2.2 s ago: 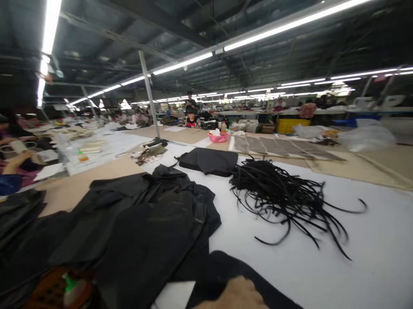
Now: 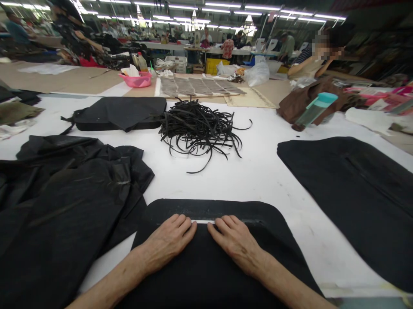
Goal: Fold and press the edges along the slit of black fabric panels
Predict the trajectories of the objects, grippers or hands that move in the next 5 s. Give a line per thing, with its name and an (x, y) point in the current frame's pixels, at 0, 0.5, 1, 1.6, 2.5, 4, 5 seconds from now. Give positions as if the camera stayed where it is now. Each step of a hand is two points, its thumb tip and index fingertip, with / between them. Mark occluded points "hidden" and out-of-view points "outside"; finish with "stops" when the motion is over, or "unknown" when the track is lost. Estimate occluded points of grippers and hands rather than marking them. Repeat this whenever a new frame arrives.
black fabric panel with slit: (213, 262) (209, 261) (213, 257) (214, 260) (210, 258) (210, 254) (207, 248)
left hand: (184, 234)/(197, 225) (176, 234)/(189, 228) (172, 233)/(190, 230) (176, 234)/(187, 226) (160, 237)/(172, 225) (152, 234)/(174, 220) (168, 211)/(178, 212)
right hand: (218, 235)/(209, 227) (244, 235)/(233, 228) (271, 237)/(260, 228) (275, 237)/(262, 225) (196, 235)/(182, 223) (255, 243)/(242, 224) (206, 216)/(202, 220)

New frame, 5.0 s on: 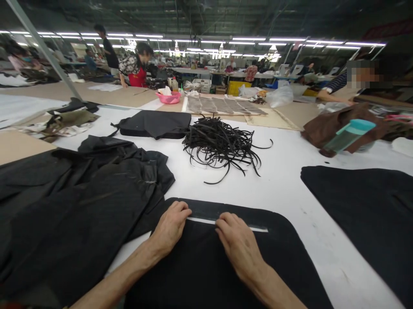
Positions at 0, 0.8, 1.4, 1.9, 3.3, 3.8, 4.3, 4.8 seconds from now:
black fabric panel with slit: (216, 266) (215, 259) (219, 258) stops
left hand: (185, 215)/(194, 217) (190, 214)/(192, 218) (189, 213)/(193, 215) (190, 211)/(192, 214) (186, 208)/(191, 208) (193, 208)/(194, 214) (191, 206)/(195, 211) (189, 206)/(192, 210)
right hand: (221, 227)/(216, 230) (204, 214)/(204, 219) (240, 212)/(236, 212) (223, 218)/(221, 221) (227, 211)/(227, 217) stops

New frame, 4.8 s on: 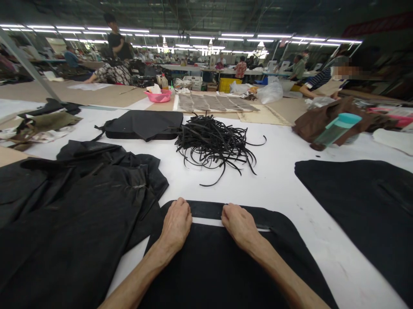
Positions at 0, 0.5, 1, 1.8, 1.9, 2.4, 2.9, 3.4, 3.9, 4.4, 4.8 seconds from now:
black fabric panel with slit: (219, 266) (222, 265) (225, 266) (226, 272) (224, 272) (225, 270) (225, 264) (224, 263) (228, 267) stops
left hand: (185, 213)/(188, 216) (195, 223)/(198, 226) (204, 235)/(218, 218) (177, 230)/(191, 217) (197, 236)/(209, 224) (207, 235)/(218, 225) (200, 234)/(214, 222) (198, 235)/(213, 222) (202, 240)/(219, 225) (207, 239)/(223, 225) (220, 235)/(235, 224)
right hand: (227, 213)/(225, 219) (226, 213)/(225, 218) (226, 214)/(225, 219) (227, 219)/(225, 223) (227, 218)/(224, 222) (233, 225)/(226, 217) (255, 223)/(253, 226) (256, 220)/(254, 225) (256, 219)/(255, 223) (254, 217)/(256, 225) (256, 216)/(255, 221)

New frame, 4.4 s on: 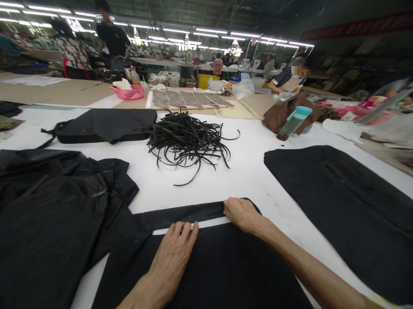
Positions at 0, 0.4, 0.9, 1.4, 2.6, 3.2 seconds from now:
black fabric panel with slit: (200, 264) (202, 265) (201, 260) (205, 258) (203, 263) (200, 272)
left hand: (180, 241)/(196, 223) (194, 234)/(209, 220) (197, 233)/(218, 218) (198, 232)/(219, 217) (180, 235)/(199, 220) (186, 246)/(199, 227)
right hand: (226, 209)/(230, 217) (228, 209)/(228, 214) (229, 214)/(229, 214) (236, 217)/(235, 212) (236, 214)/(239, 214) (217, 231)/(205, 223)

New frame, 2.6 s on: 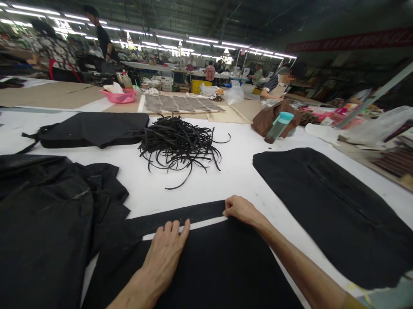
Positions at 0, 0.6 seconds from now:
black fabric panel with slit: (194, 264) (190, 273)
left hand: (171, 238)/(190, 222) (177, 248)/(190, 229)
right hand: (226, 215)/(229, 214) (207, 232)/(196, 225)

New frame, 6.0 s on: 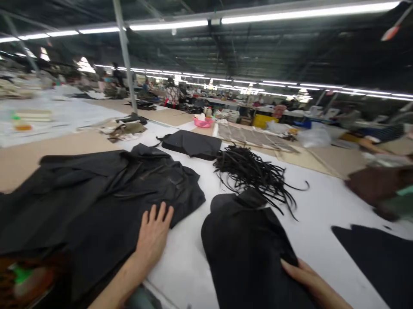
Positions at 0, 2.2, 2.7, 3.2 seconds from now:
black fabric panel with slit: (252, 257) (305, 265) (293, 305) (276, 308)
right hand: (283, 261)/(267, 251) (330, 290)/(317, 284) outside outside

